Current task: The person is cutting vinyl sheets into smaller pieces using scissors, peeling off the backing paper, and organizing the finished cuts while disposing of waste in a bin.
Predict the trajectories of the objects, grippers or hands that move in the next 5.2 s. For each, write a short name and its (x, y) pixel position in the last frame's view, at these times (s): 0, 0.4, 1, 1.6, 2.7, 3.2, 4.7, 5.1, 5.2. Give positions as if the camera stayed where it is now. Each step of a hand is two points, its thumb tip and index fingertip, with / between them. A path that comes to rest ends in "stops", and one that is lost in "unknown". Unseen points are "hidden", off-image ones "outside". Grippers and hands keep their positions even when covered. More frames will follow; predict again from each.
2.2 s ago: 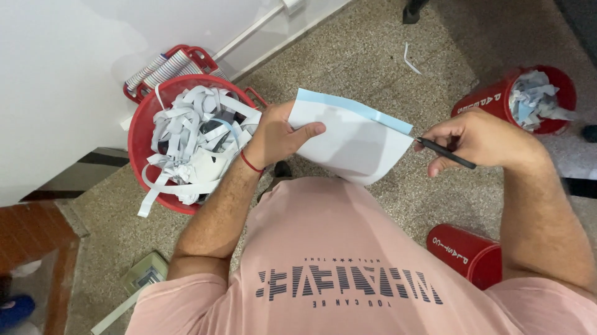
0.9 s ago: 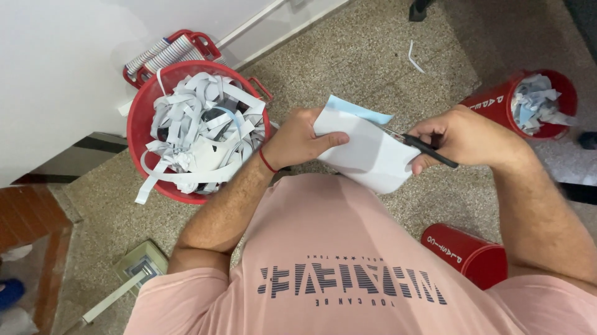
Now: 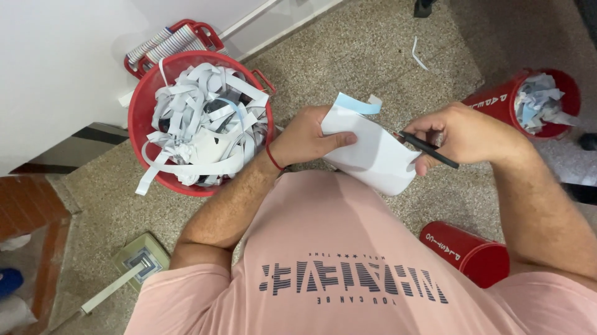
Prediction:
black and red scissors: (410, 140) (400, 135) (398, 134) (400, 139) (378, 140) (423, 110) hidden hidden hidden
long white vinyl sheet: (371, 152) (383, 158) (381, 159) (385, 163) (355, 150) (373, 122) outside (530, 295) (494, 314)
narrow light blue vinyl strip: (360, 105) (371, 113) (366, 114) (364, 115) (290, 100) hidden hidden hidden hidden
left hand: (354, 138)/(354, 123) (364, 145)/(364, 129) (367, 147)/(367, 98) (365, 146)/(375, 118) (284, 116)/(282, 93) (204, 160)/(206, 151) (494, 180)/(504, 181) (487, 149)/(486, 151) (502, 147)/(499, 150)
right hand: (418, 177)/(400, 146) (406, 173)/(391, 139) (402, 169)/(389, 142) (406, 171)/(392, 150) (384, 162)/(372, 150) (425, 127)/(424, 112) unknown

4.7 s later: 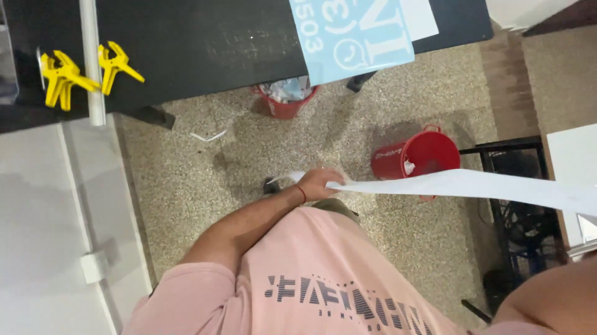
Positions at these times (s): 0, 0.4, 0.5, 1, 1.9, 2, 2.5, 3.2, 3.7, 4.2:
long white vinyl sheet: (457, 183) (457, 189) (466, 223) (488, 237) outside outside outside outside outside outside
left hand: (342, 191)/(346, 181) (314, 159)/(316, 156) (317, 145)/(319, 145) (440, 148)/(427, 144) outside outside (577, 271)/(589, 256) (580, 301)/(586, 278) outside outside

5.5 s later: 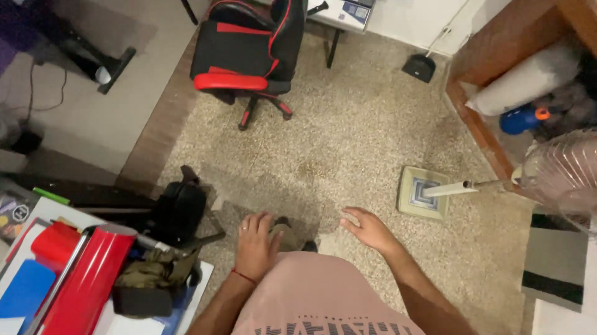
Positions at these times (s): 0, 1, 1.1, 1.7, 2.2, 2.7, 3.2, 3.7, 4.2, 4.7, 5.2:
blue lettered vinyl sheet with white curved band: hidden outside outside outside outside outside outside (381, 12) (353, 161) (348, 325) outside
left hand: (280, 233)/(273, 216) (346, 51)/(343, 43) (344, 47)/(339, 44) outside (365, 17)/(352, 22) outside outside/(377, 4) (414, 49)/(388, 77) (387, 118)/(394, 181) (400, 291)/outside outside
right hand: (341, 220)/(342, 209) (410, 121)/(406, 123) (416, 105)/(417, 109) outside outside outside outside outside (327, 185)/(306, 194) outside outside

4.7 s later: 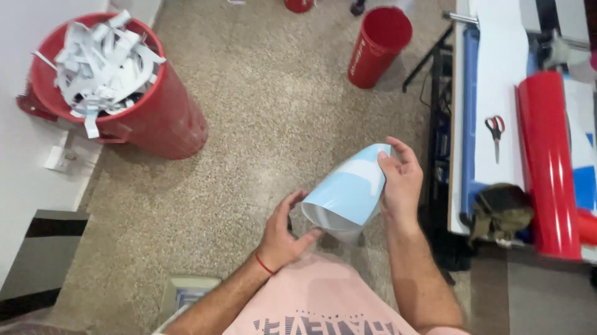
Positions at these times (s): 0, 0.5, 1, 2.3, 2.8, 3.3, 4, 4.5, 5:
blue lettered vinyl sheet with white curved band: (347, 191) (309, 64) outside hidden hidden outside outside outside outside
left hand: (322, 234)/(299, 191) (283, 48)/(284, 34) outside unknown
right hand: (383, 155)/(391, 141) (339, 25)/(351, 18) outside unknown

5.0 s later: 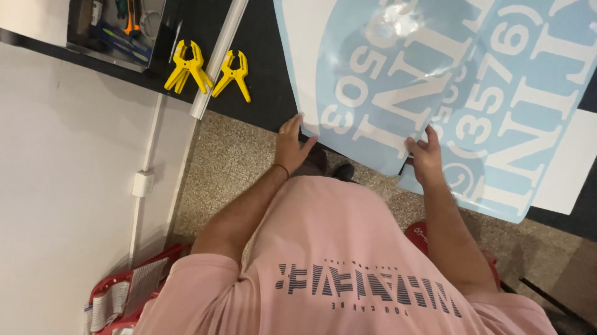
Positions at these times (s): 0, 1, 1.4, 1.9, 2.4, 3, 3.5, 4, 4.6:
blue lettered vinyl sheet with white curved band: (382, 56) outside (403, 0) (374, 12) (378, 30) stops
blue lettered vinyl sheet with phone logo: (513, 102) (513, 102) (513, 102) (525, 79) (527, 95) (549, 128) (573, 144) (546, 147) (546, 147)
gray utility knife: (443, 27) (443, 27) (468, 83) (495, 144) (507, 161) (525, 182) (571, 192) (558, 187) (558, 187)
left hand: (318, 139)/(302, 116) outside (344, 106)/(358, 94) (338, 136)/(337, 102) (336, 165)/(332, 133) (329, 158)/(325, 128) (335, 160)/(328, 137) (381, 182)/(387, 160) (417, 220)/(435, 197)
right hand: (406, 140)/(424, 124) (397, 79)/(413, 61) (424, 87)/(435, 78) (432, 161)/(467, 154) (443, 161)/(481, 160) (468, 176)/(504, 179) (505, 193)/(546, 190) (394, 259)/(411, 251) (372, 320)/(387, 325)

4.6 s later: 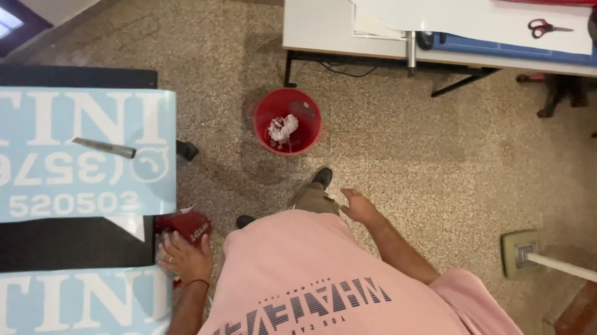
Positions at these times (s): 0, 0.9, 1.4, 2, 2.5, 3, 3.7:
black and red scissors: (547, 28) (547, 28) (530, 29) (509, 225) outside outside (248, 297)
blue lettered vinyl sheet with white curved band: (84, 302) (84, 302) (84, 302) (84, 302) (84, 302) (84, 302) (116, 290)
left hand: (204, 237)/(173, 234) (477, 78)/(480, 66) (514, 30)/(513, 24) (496, 220)/(493, 217) outside outside (190, 314)/(192, 319)
right hand: (339, 208)/(341, 188) (419, 213)/(418, 209) (404, 207)/(402, 214) (398, 236)/(398, 245) (378, 314)/(365, 326) outside (261, 297)/(243, 285)

